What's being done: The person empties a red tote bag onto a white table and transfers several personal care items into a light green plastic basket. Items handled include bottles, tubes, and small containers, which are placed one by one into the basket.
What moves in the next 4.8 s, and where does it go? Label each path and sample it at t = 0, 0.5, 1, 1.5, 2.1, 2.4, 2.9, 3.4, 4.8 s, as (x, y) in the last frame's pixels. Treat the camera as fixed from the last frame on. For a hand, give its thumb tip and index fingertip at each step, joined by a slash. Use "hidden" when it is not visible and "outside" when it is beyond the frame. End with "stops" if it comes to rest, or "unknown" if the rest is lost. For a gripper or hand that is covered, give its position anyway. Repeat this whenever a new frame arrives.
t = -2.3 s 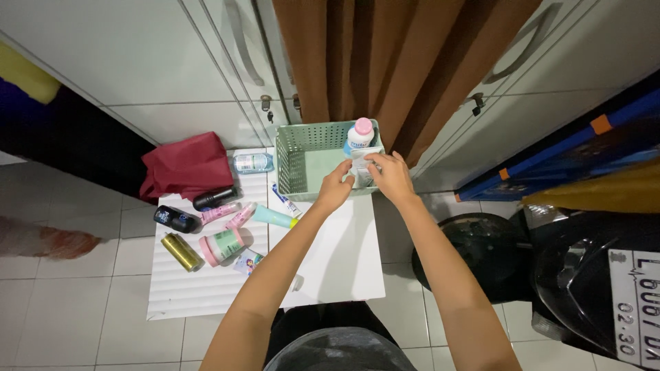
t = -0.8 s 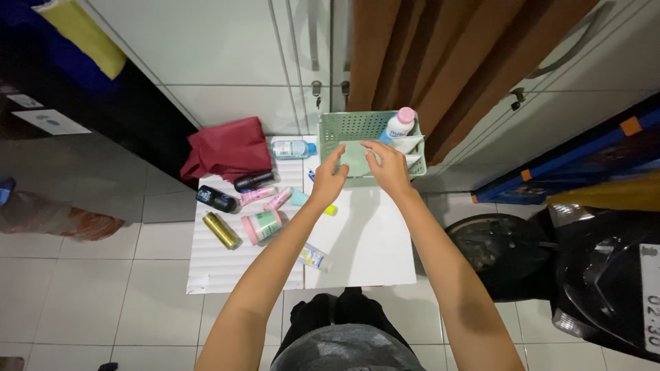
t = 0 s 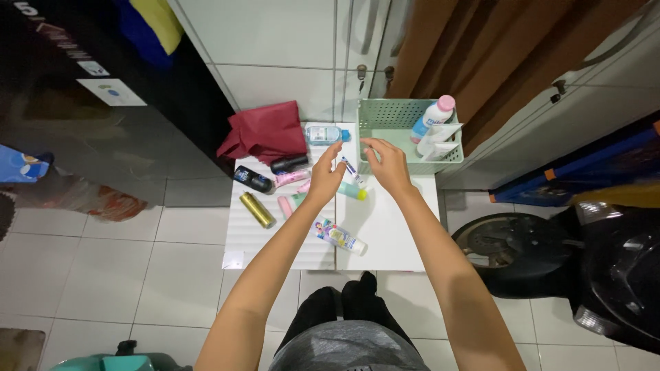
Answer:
cartoon-printed lilac tube: (338, 236) (338, 236) (338, 236) (338, 236) (329, 237) (328, 234) (327, 235) (333, 231) (351, 198)
left hand: (343, 165)/(341, 143) (318, 185)/(317, 165) (311, 207)/(309, 190) (314, 227)/(312, 214) (314, 240)/(315, 231) (317, 242)/(317, 232) (317, 242)/(317, 233) (321, 238)/(321, 232) (333, 197)/(331, 196)
right hand: (367, 150)/(360, 142) (343, 173)/(336, 164) (333, 200)/(327, 190) (331, 227)/(327, 211) (328, 246)/(329, 225) (325, 249)/(328, 225) (328, 253)/(328, 228) (334, 251)/(334, 228) (344, 226)/(356, 195)

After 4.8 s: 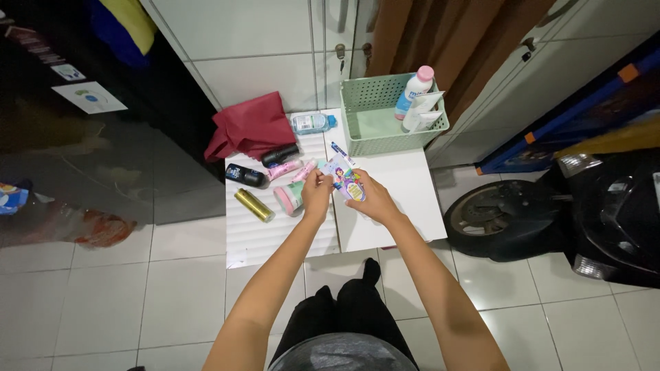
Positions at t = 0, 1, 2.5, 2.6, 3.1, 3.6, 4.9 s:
cartoon-printed lilac tube: (346, 180) (369, 162) (408, 86) (410, 82) (414, 73) (405, 79) (396, 88)
left hand: (329, 179)/(327, 179) (356, 148)/(358, 145) (404, 72)/(405, 65) (408, 67)/(410, 59) (412, 60)/(415, 53) (404, 65)/(406, 58) (393, 75)/(394, 69)
right hand: (345, 203)/(353, 172) (379, 147)/(379, 138) (429, 64)/(430, 52) (430, 61)/(431, 50) (435, 50)/(438, 45) (424, 56)/(424, 56) (417, 63)/(417, 66)

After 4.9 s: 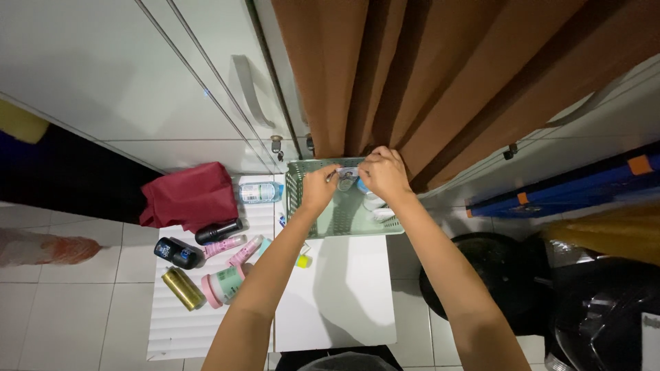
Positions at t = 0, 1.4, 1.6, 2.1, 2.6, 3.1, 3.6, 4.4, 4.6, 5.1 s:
left hand: (336, 175)/(339, 166) (332, 183)/(336, 164) (331, 184)/(335, 166) (323, 187)/(327, 169) (307, 191)/(311, 172) (280, 199)/(282, 181) (244, 206)/(243, 188) (170, 246)/(162, 227) (148, 262)/(140, 243) (119, 283)/(108, 265)
right hand: (361, 169)/(363, 171) (362, 176)/(359, 167) (362, 176)/(359, 168) (355, 178)/(353, 171) (335, 181)/(333, 175) (310, 185)/(305, 179) (274, 189)/(268, 183) (193, 232)/(184, 222) (171, 247)/(162, 237) (142, 272)/(132, 260)

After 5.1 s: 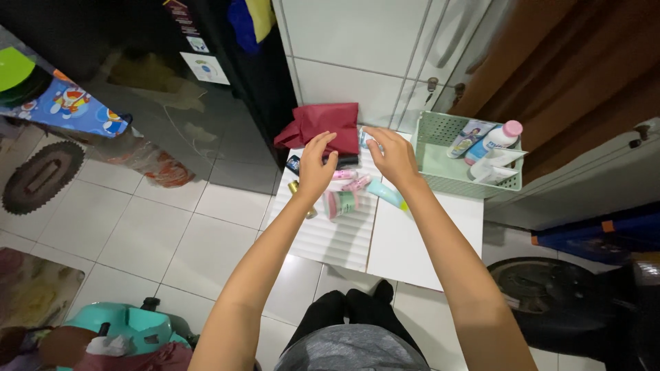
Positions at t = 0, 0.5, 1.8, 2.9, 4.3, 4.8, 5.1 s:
gold spray bottle: (296, 191) (296, 191) (296, 191) (293, 197) (292, 185) (310, 178) (327, 174)
left hand: (336, 152)/(337, 134) (311, 165)/(310, 147) (276, 195)/(271, 179) (285, 202)/(278, 192) (289, 191)/(282, 184) (311, 185)/(302, 172) (328, 182)/(321, 169)
right hand: (368, 141)/(364, 130) (344, 156)/(339, 146) (294, 187)/(287, 177) (288, 200)/(285, 180) (288, 199)/(284, 169) (306, 192)/(306, 164) (325, 187)/(325, 160)

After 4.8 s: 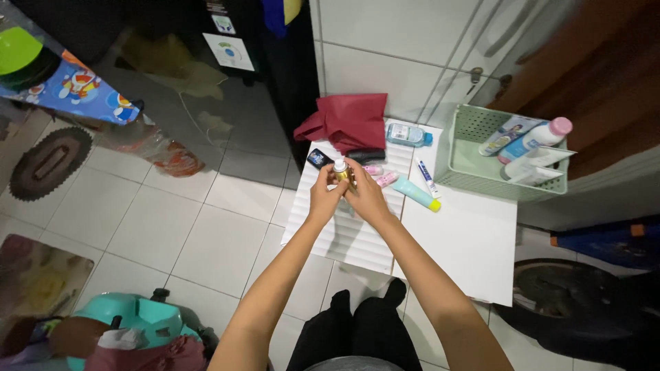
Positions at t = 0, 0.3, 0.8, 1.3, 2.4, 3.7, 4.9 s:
gold spray bottle: (341, 173) (360, 171) (399, 169) (443, 161) (519, 153) (521, 158) (503, 163)
left hand: (347, 180)/(338, 167) (367, 178)/(358, 164) (412, 177)/(401, 162) (462, 168)/(446, 156) (541, 155)/(542, 139) (547, 151)/(544, 145) (527, 154)/(525, 149)
right hand: (344, 188)/(345, 159) (364, 183)/(366, 155) (407, 180)/(409, 152) (456, 170)/(456, 145) (539, 158)/(547, 135) (545, 161)/(546, 143) (534, 155)/(532, 149)

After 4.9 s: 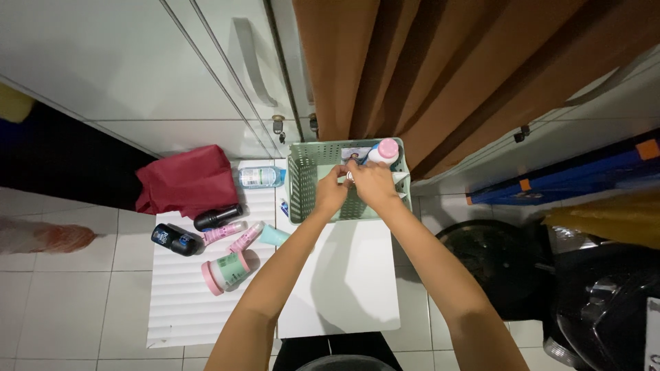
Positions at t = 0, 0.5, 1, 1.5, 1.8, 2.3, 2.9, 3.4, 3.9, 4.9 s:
left hand: (349, 180)/(348, 173) (350, 178)/(350, 171) (347, 179)/(349, 170) (341, 179)/(344, 168) (340, 178)/(343, 165) (338, 176)/(341, 161) (322, 181)/(326, 164) (291, 196)/(295, 177) (253, 210)/(253, 190) (183, 221)/(180, 202)
right hand: (359, 176)/(356, 170) (361, 172)/(356, 168) (362, 174)/(358, 170) (359, 176)/(356, 169) (361, 173)/(355, 167) (366, 167)/(359, 159) (352, 166)/(344, 157) (325, 177)/(318, 167) (287, 195)/(278, 187) (218, 210)/(204, 202)

